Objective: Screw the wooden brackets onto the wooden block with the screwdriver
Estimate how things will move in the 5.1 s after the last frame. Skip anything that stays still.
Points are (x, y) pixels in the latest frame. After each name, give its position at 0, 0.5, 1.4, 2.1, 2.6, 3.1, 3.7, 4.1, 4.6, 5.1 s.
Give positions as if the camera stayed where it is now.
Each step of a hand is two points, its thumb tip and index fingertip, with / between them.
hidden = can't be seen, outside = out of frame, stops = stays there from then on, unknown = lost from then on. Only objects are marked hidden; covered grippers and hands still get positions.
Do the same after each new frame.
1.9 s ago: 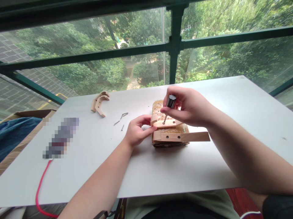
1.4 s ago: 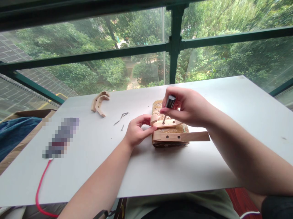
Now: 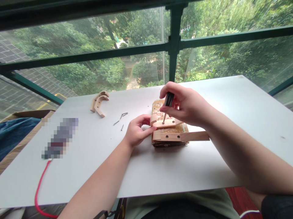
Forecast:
right hand: (163, 111)/(163, 103) (162, 104)/(169, 107) (173, 110)/(163, 106) (165, 109)/(166, 108) (165, 108)/(169, 106) (167, 104)/(167, 101) (167, 105)/(168, 103) (166, 107)/(167, 106) (174, 109)/(168, 102) (170, 107)/(168, 103)

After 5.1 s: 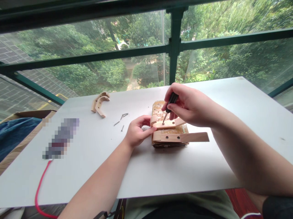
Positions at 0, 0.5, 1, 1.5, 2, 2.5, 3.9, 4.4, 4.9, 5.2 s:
black-handled screwdriver: (171, 102) (171, 103) (171, 103) (170, 103) (167, 104) (166, 105) (177, 102) (176, 111) (174, 116) (174, 119)
right hand: (170, 108)/(168, 104) (163, 110)/(171, 107) (166, 111)/(165, 104) (162, 112)/(166, 107) (171, 110)/(164, 106) (163, 113)/(171, 108) (169, 105)/(169, 105) (170, 115)/(165, 115) (172, 119)/(173, 122) (171, 121)/(171, 125)

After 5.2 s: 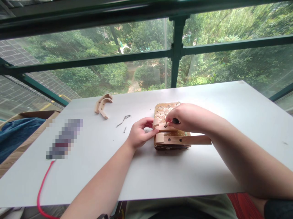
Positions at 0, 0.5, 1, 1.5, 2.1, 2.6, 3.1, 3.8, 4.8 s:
black-handled screwdriver: (176, 121) (176, 123) (174, 122) (172, 125) (171, 126) (174, 129) (176, 122) (185, 99) (174, 107)
right hand: (173, 123)/(173, 127) (173, 124)/(171, 128) (172, 124)/(176, 127) (174, 124)/(176, 129) (175, 125)/(176, 129) (175, 128)/(176, 131) (174, 122)/(171, 124) (166, 97)/(170, 102) (160, 109)/(165, 110)

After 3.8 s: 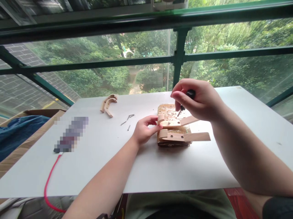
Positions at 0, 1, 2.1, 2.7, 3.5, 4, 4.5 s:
black-handled screwdriver: (188, 98) (178, 105) (177, 106) (175, 108) (175, 105) (176, 106) (173, 109)
left hand: (162, 127)/(161, 119) (163, 128)/(161, 121) (163, 128)/(161, 121) (160, 116)/(159, 109) (177, 121)/(169, 119) (177, 122)/(173, 118) (178, 121)/(175, 116)
right hand: (172, 95)/(174, 101) (166, 106)/(169, 107) (166, 106)/(170, 110) (164, 109)/(167, 116) (166, 101)/(167, 109) (176, 109)/(170, 103) (167, 114)/(168, 111)

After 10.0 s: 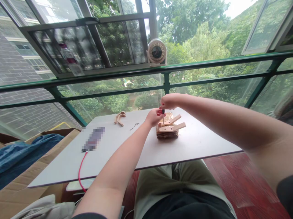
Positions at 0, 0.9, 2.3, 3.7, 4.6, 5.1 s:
curved wooden bracket: (168, 123) (168, 123) (165, 118) stops
left hand: (166, 115)/(165, 114) (164, 117)/(164, 114) (160, 124)/(159, 122) (158, 126)/(158, 122) stops
right hand: (160, 109)/(166, 109) (161, 110)/(168, 111) (164, 111)/(160, 110) (161, 112)/(164, 111) (165, 111)/(160, 110) (162, 112)/(165, 110)

